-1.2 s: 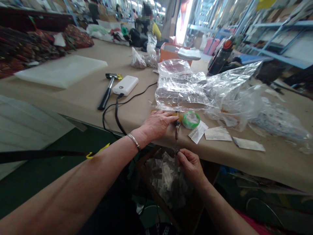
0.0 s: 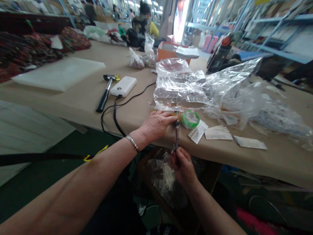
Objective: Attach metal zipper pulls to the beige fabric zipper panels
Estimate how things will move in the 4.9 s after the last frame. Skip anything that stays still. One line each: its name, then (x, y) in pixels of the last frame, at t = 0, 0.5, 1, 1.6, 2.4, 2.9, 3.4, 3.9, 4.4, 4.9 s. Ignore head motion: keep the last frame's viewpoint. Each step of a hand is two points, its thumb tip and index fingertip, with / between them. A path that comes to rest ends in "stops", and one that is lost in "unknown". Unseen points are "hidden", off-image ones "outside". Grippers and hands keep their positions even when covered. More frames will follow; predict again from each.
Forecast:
red-handled thread snips: (175, 149) (175, 150) (235, 150) (284, 150) stops
white printed label: hidden hidden hidden hidden (200, 132) (193, 162) (189, 173) (190, 172) (188, 170) (186, 174)
white printed label: hidden hidden hidden hidden hidden hidden (216, 136) (202, 157) (188, 175) hidden
right hand: (177, 151)/(173, 155) (176, 150)/(173, 156) (235, 154)/(226, 152) (239, 135)/(230, 126) (199, 148)/(195, 140) (199, 175)/(194, 174) (211, 149)/(210, 140) (207, 169)/(202, 168) (192, 188)/(186, 186) (239, 157)/(242, 145)

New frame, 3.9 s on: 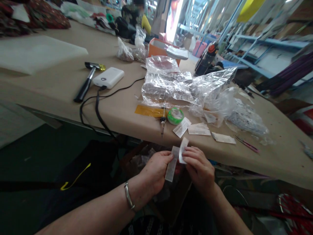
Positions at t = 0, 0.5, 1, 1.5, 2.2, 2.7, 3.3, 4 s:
white printed label: (172, 164) (170, 162) (168, 167) (170, 168) (164, 164) (170, 182) (166, 180) (160, 178)
white printed label: (183, 150) (170, 167) hidden hidden hidden hidden hidden hidden
white printed label: hidden hidden (224, 138) (189, 155) (163, 171) hidden hidden hidden
left hand: (179, 156)/(180, 155) (176, 155)/(175, 158) (174, 159)/(175, 159) (174, 159)/(177, 159) (169, 157)/(168, 157) (177, 169)/(181, 176) (178, 172)/(176, 181) (170, 167)/(170, 175)
right hand: (187, 161)/(183, 160) (172, 178)/(167, 176) (214, 151)/(217, 141) (194, 166)/(189, 163) (167, 178)/(160, 176) (181, 178)/(169, 159) (173, 173)/(168, 157) (170, 166)/(168, 152)

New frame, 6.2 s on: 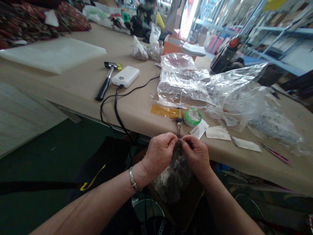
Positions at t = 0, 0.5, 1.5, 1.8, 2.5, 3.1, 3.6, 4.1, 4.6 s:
white printed label: hidden (198, 131) (195, 153) (192, 158) (194, 167) (197, 174) (195, 181) (197, 180) (190, 175)
white printed label: hidden hidden (202, 133) (201, 133) (200, 143) stops
white printed label: hidden hidden hidden (218, 132) (221, 144) (196, 183) hidden hidden hidden
white printed label: hidden hidden hidden hidden hidden hidden (247, 143) (223, 163) (189, 183)
left hand: (176, 140)/(177, 145) (169, 149)/(171, 144) (204, 148)/(203, 149) (200, 151)/(201, 152) (206, 162)/(204, 163) (202, 167)/(204, 168) (200, 169)/(202, 173) (201, 169)/(204, 172) (191, 169)/(193, 170)
right hand: (182, 142)/(181, 144) (197, 144)/(198, 135) (200, 166)/(197, 157) (209, 146)/(210, 135) (227, 155)/(225, 151) (200, 188)/(193, 184) (233, 156)/(241, 143) (226, 177)/(222, 172) (194, 194)/(185, 190)

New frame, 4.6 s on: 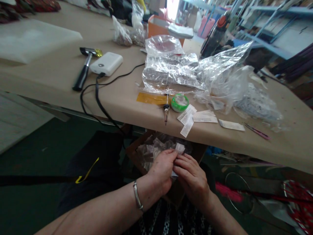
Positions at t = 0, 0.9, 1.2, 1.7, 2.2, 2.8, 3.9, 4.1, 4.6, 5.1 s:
white printed label: (178, 157) (174, 175) (176, 181) (172, 174) (171, 175) (170, 179) (165, 162) (164, 151) (162, 139) (163, 137)
left hand: (179, 152)/(181, 153) (186, 166)/(184, 177) (189, 174)/(189, 180) (185, 165)/(181, 176) (184, 166)/(181, 177) (183, 169)/(179, 179) (173, 159)/(171, 171) (169, 152)/(170, 162) (162, 130)/(164, 136) (162, 128)/(164, 133)
right hand: (180, 173)/(173, 170) (181, 161)/(179, 157) (186, 175)/(179, 169) (182, 163)/(178, 149) (181, 165)/(176, 152) (180, 167)/(176, 153) (170, 153)/(171, 156) (167, 148)/(168, 150) (168, 131)/(169, 135) (167, 129)/(168, 133)

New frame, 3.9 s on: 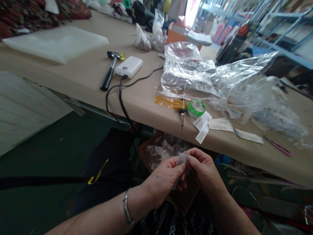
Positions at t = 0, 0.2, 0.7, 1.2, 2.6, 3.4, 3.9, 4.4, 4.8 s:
white printed label: (180, 166) (179, 155) (178, 142) (179, 140) hidden hidden hidden hidden hidden
white printed label: hidden hidden hidden hidden (202, 123) (191, 154) (195, 155) (199, 154) (194, 160)
white printed label: hidden hidden hidden hidden hidden (222, 124) (215, 139) (197, 164) hidden
left hand: (190, 163)/(187, 175) (186, 156)/(186, 166) (179, 133)/(180, 139) (179, 131)/(180, 137) (176, 145)/(178, 148) (198, 147)/(199, 149) (199, 146)/(203, 148) (206, 152)/(208, 153) (199, 151)/(201, 154)
right hand: (186, 157)/(186, 160) (183, 152)/(184, 154) (185, 135)/(185, 139) (184, 133)/(184, 137) (203, 134)/(198, 129) (207, 137)/(212, 125) (217, 147)/(212, 144) (199, 170)/(193, 168) (232, 143)/(241, 133)

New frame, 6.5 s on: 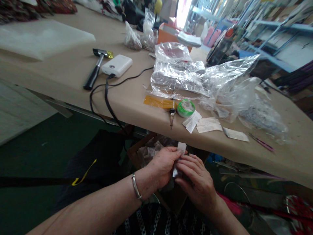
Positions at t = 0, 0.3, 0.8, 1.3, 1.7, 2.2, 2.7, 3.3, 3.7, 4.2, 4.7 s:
white printed label: (179, 157) (183, 174) (181, 176) (178, 173) (177, 173) (172, 166) (168, 141) (169, 138) (169, 137) hidden hidden
left hand: (187, 152)/(188, 153) (192, 164)/(195, 172) (193, 167)/(190, 179) (190, 165)/(189, 172) (186, 163)/(187, 171) (181, 157)/(181, 167) (169, 135)/(171, 139) (168, 131)/(170, 137) (168, 131)/(170, 137) (159, 138)/(160, 132) (168, 147)/(170, 150)
right hand: (179, 177)/(177, 168) (193, 171)/(184, 152) (186, 169)/(180, 155) (186, 163)/(182, 154) (185, 164)/(183, 151) (180, 154)/(181, 157) (172, 136)/(174, 139) (173, 133)/(173, 135) (173, 133)/(172, 136) (188, 112)/(187, 107) (190, 136)/(189, 127)

